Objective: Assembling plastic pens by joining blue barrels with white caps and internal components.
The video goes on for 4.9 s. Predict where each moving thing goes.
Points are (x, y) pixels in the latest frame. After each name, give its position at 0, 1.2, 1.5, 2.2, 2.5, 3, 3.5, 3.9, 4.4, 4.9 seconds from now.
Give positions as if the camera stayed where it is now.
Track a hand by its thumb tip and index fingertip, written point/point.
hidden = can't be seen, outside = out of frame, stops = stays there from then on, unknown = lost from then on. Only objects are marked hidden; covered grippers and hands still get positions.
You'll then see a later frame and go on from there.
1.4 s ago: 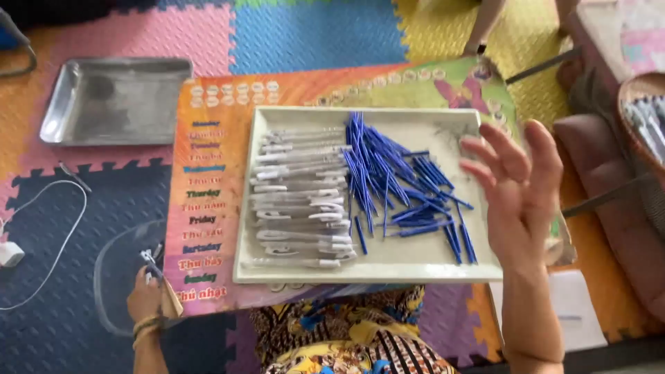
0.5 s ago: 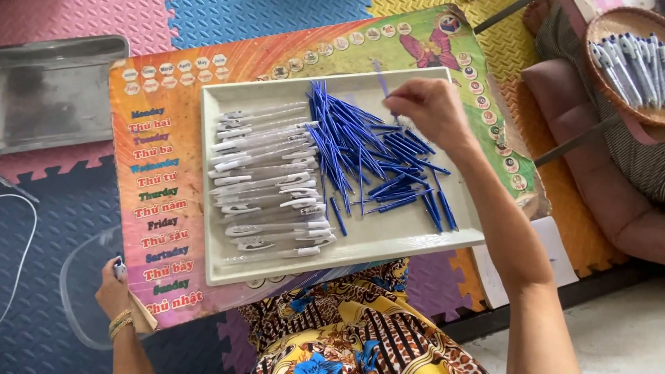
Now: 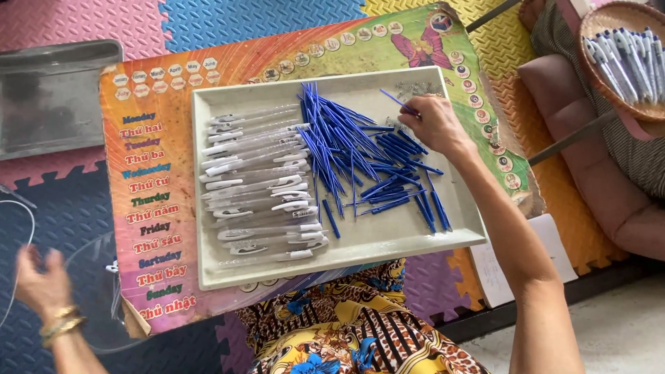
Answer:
thin blue ink refill: (401, 104) (457, 82) (438, 93) (441, 87) (430, 89) (410, 95) (410, 104) (403, 103) (399, 113) (420, 89)
small metal spring: hidden (382, 106) (378, 108) (368, 97) (370, 100) (362, 103) (360, 111) (350, 111) (352, 128) (352, 104)
clear pen barrel with white clip: (255, 114) (255, 114) (255, 114) (255, 114) (255, 114) (245, 108) (239, 105) (290, 101) (286, 107) (313, 126)
left hand: (53, 252)/(30, 238) (376, 105)/(380, 100) (370, 106)/(374, 101) (355, 97)/(361, 93) (357, 99)/(363, 94) (248, 100)/(252, 88) (245, 100)/(249, 94) (295, 110)/(290, 83) (315, 115)/(284, 42) (335, 125)/(343, 93)
right hand: (402, 119)/(404, 113) (444, 88)/(440, 78) (423, 95)/(427, 86) (427, 88)/(430, 79) (415, 91)/(416, 81) (390, 103)/(391, 89) (384, 111)/(384, 101) (372, 111)/(376, 100) (366, 127)/(365, 116) (380, 95)/(379, 88)

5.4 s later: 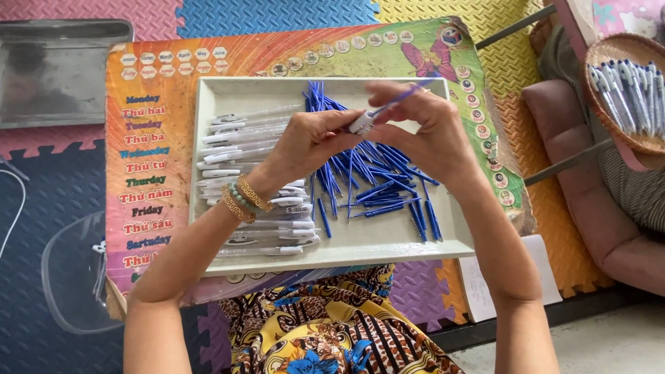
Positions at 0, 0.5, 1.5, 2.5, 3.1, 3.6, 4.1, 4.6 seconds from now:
clear pen barrel with white clip: (351, 131) (344, 145) (332, 142) (319, 149) (319, 154) (319, 152) (302, 141) (33, 246)
blue pen plunger tube: hidden hidden hidden (390, 125) (391, 127) (384, 124) (351, 121) (26, 216)
left hand: (357, 142)/(366, 114) (353, 144)/(362, 110) (360, 151)/(362, 141) (341, 148)/(358, 119) (346, 158)/(364, 131) (346, 153)/(358, 130) (326, 135)/(342, 118) (46, 237)/(32, 225)
right hand: (362, 133)/(367, 94) (427, 161)/(422, 148) (371, 164)/(363, 153) (398, 120)/(397, 109) (398, 125)/(393, 116) (385, 125)/(391, 108) (386, 124)/(394, 84) (384, 129)/(381, 118)

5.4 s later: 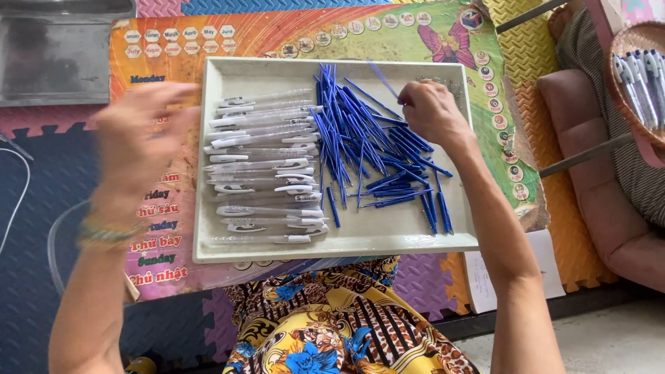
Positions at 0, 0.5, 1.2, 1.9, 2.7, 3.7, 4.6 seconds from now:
thin blue ink refill: (387, 83) (515, 129) (493, 146) (480, 142) (453, 127) (468, 87) (416, 76)
small metal spring: hidden hidden hidden (432, 136) (402, 132) (384, 98) hidden
clear pen barrel with white clip: (264, 98) (264, 98) (264, 98) (264, 98) (266, 94) (343, 118) (353, 121)
left hand: (194, 112)/(193, 85) (299, 72)/(304, 68) (416, 130)/(421, 124) (432, 143)/(443, 132) (259, 94)/(263, 80) (368, 127)/(373, 102) (377, 132)/(382, 115)
right hand: (409, 108)/(403, 104) (494, 158)/(495, 147) (465, 143)/(472, 142) (444, 137)/(449, 135) (421, 134)/(426, 125) (405, 94)/(416, 84) (374, 117)/(376, 83)

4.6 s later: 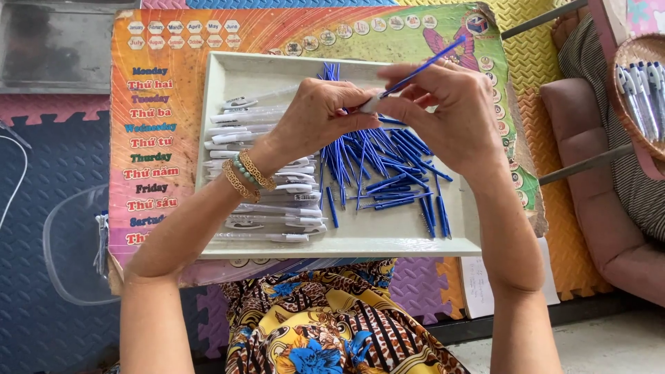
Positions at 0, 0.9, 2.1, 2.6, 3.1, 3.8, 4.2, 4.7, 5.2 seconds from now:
clear pen barrel with white clip: (359, 109) (339, 118) (348, 106) (350, 119) (355, 118) (350, 120) (353, 115) (348, 118) (348, 119)
blue pen plunger tube: hidden hidden (410, 113) (429, 102) (431, 103) (421, 105) (436, 95) (422, 100) (416, 104)
left hand: (378, 125)/(384, 107) (357, 102)/(363, 64) (372, 113)/(381, 103) (376, 128)/(387, 103) (378, 130)/(385, 102) (375, 133)/(380, 110) stops
right hand: (377, 109)/(380, 74) (403, 120)/(402, 99) (418, 123)/(423, 105) (447, 100)/(444, 87) (443, 101)/(436, 89) (426, 104)/(423, 94) (460, 86)/(456, 80) (433, 93)/(430, 85) (421, 100)/(419, 90)

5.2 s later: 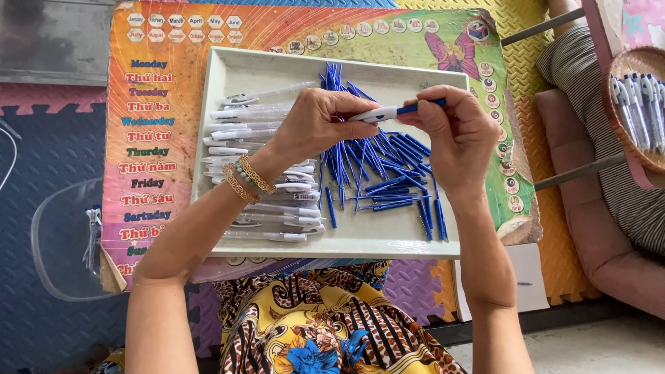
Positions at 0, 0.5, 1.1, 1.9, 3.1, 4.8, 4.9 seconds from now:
thin blue ink refill: hidden hidden hidden hidden hidden (461, 134) (487, 130)
left hand: (374, 132)/(380, 110) (375, 132)/(380, 110) (379, 125)/(382, 101) (384, 121)/(389, 97) (381, 126)/(386, 104) (41, 148)/(27, 144) (106, 97)/(101, 81)
right hand: (426, 103)/(423, 93) (422, 101)/(420, 93) (421, 101)/(434, 75) (416, 109)/(416, 83) (418, 102)/(418, 87) (451, 142)/(453, 136) (474, 132)/(484, 128)

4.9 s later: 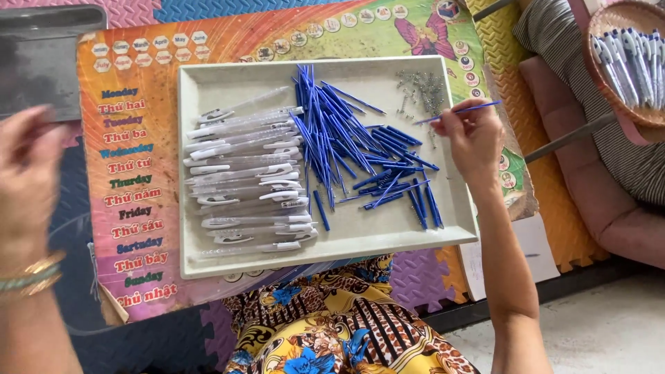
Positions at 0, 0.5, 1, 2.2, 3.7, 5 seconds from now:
thin blue ink refill: (457, 112) (458, 115) (470, 117) (425, 113) (434, 80) (461, 58)
small metal spring: hidden hidden (412, 113) (370, 120) (375, 89) hidden
clear pen barrel with white clip: (243, 105) (243, 105) (243, 105) (243, 105) (329, 137) (350, 133)
left hand: (67, 137)/(59, 122) (400, 119)/(405, 115) (409, 113)/(407, 110) (323, 89)/(327, 76) (302, 180)/(342, 133) (344, 154)/(348, 141)
right hand: (445, 116)/(454, 110) (452, 115)/(461, 113) (462, 112)/(470, 113) (426, 114)/(436, 108) (424, 80)/(435, 70) (424, 85)/(436, 67)

